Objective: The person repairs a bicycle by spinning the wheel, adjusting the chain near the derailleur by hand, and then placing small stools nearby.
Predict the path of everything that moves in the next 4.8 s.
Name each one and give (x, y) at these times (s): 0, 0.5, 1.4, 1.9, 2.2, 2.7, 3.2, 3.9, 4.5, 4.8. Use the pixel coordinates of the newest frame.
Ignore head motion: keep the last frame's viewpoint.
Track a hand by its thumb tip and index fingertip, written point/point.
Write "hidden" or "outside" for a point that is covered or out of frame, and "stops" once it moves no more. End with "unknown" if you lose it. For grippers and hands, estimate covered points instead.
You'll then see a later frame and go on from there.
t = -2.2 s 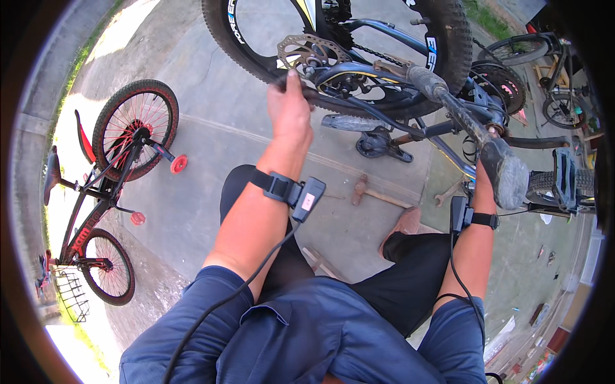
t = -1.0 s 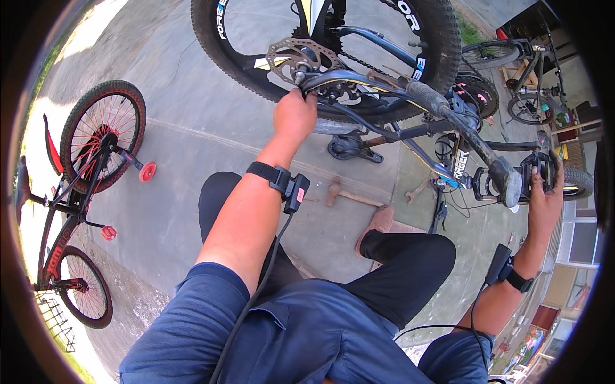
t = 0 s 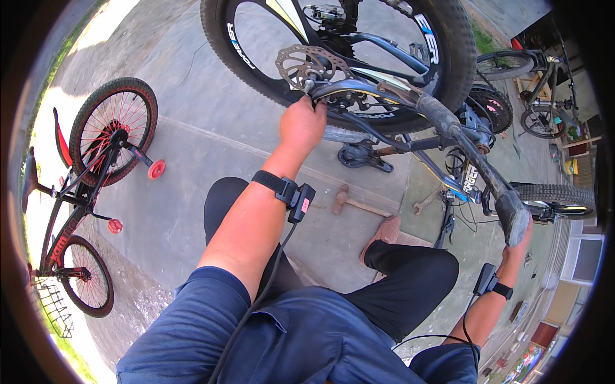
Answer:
black bicycle pedal: (516, 207) (545, 205) (444, 196) (438, 194) stops
right hand: (519, 212)/(524, 206) (553, 204)/(552, 194) (442, 195)/(446, 192) (436, 193)/(441, 191) (435, 193)/(440, 190) stops

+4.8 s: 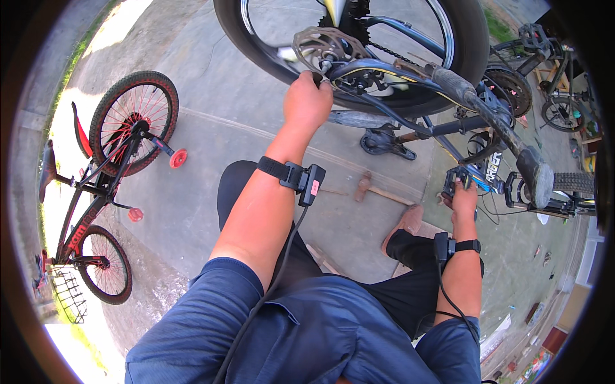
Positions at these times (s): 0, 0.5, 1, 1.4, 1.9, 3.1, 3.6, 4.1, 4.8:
black bicycle pedal: (456, 180) (458, 180) (458, 182) (459, 188) (455, 212) (457, 211) (493, 179) (492, 179) (483, 181)
bicycle rear wheel with knobby tire and disc brake: (344, 34) (344, 33) (344, 33) (347, 37) (353, 38) (368, 46) (357, 51) (348, 70) (339, 86)
left hand: (326, 81)/(317, 81) (320, 74)/(316, 76) (326, 72)/(339, 84) (325, 76)/(340, 87) (328, 84)/(339, 97) (340, 89)/(349, 105) (330, 97)/(342, 109) (331, 104)/(341, 117) (324, 111)/(335, 118)
right hand: (457, 179)/(460, 174) (457, 179)/(460, 176) (459, 182)/(460, 180) (459, 188)/(461, 188) (469, 206)/(461, 200) (461, 196)/(460, 196) (495, 182)/(492, 179) (492, 175)/(491, 178) (489, 175)/(487, 177)

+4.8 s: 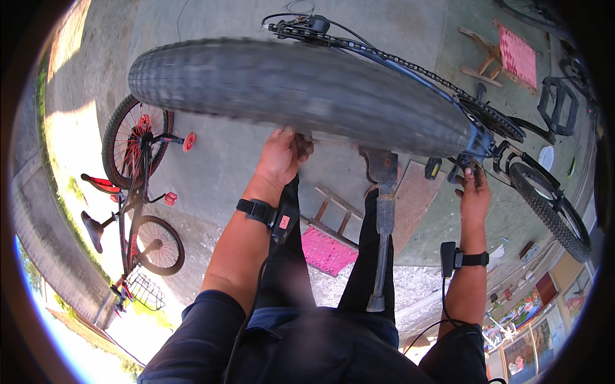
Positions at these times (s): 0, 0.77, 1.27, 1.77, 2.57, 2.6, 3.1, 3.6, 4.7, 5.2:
bicycle rear wheel with knobby tire and disc brake: (303, 88) (319, 66) (319, 68) (318, 69) (317, 68) (318, 69) (312, 68) (310, 73) (305, 76) (301, 87)

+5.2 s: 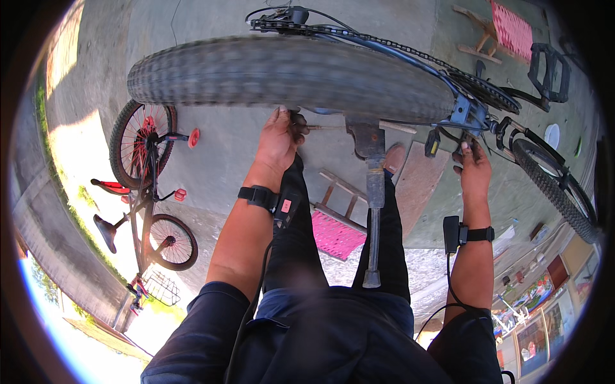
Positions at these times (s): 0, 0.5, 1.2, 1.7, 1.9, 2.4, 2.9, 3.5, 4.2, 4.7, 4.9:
black bicycle pedal: (464, 148) (463, 148) (465, 144) (465, 145) (464, 147) (464, 149) (463, 148) (470, 145) (473, 137) stops
bicycle rear wheel with knobby tire and disc brake: (293, 75) (294, 76) (294, 60) (295, 62) (294, 69) (293, 75) (294, 77) (341, 63) (357, 55) stops
left hand: (284, 108)/(294, 112) (284, 108)/(294, 111) (287, 106)/(298, 112) (287, 106)/(298, 111) (286, 106)/(297, 111) (285, 108)/(293, 115) (308, 117)/(318, 117) (333, 114)/(339, 114) (340, 103)/(350, 103) (348, 99)/(358, 98) (348, 97)/(356, 96)
right hand: (464, 145)/(468, 138) (463, 145)/(466, 138) (467, 142)/(469, 139) (467, 143)/(469, 139) (467, 143)/(469, 139) (465, 145)/(466, 140) (465, 145)/(466, 139) (469, 138)/(471, 134) (471, 135)/(474, 129) stops

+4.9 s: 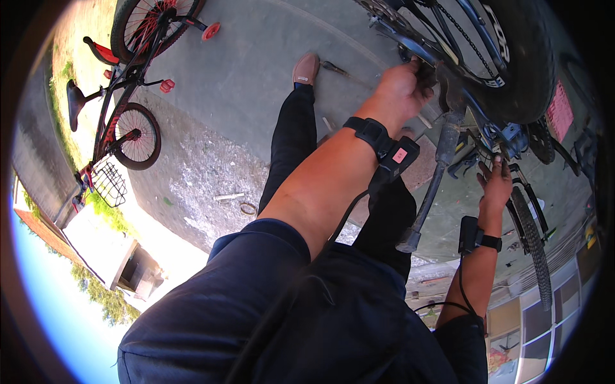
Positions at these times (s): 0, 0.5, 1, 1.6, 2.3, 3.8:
black bicycle pedal: (495, 159) (495, 159) (488, 164) (483, 166) stops
bicycle rear wheel with knobby tire and disc brake: (452, 34) (453, 30) (436, 14) outside (422, 6) (410, 7)
left hand: (416, 57)/(425, 61) (400, 51)/(399, 50) (400, 59)/(401, 58) (388, 58)/(390, 52) (395, 57)/(397, 59) (391, 60)/(384, 58)

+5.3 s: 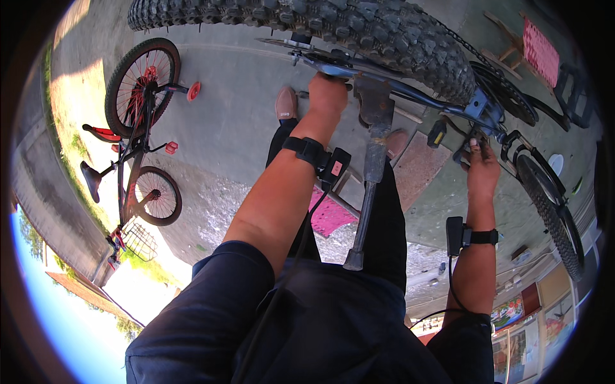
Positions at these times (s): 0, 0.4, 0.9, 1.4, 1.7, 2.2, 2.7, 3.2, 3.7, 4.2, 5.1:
left hand: (342, 77)/(340, 73) (338, 76)/(341, 74) (337, 87)/(335, 81) (336, 88)/(333, 82) (316, 94)/(317, 88) (249, 135)/(253, 126) (203, 162)/(209, 152) (157, 120)/(168, 112) (90, 49)/(103, 42) unknown
right hand: (473, 141)/(474, 137) (472, 140)/(473, 136) (472, 142)/(473, 137) (471, 142)/(473, 139) (473, 141)/(475, 138) (466, 161)/(468, 159) (393, 185)/(398, 182) (356, 189)/(388, 187) (97, 62)/(127, 47) outside outside

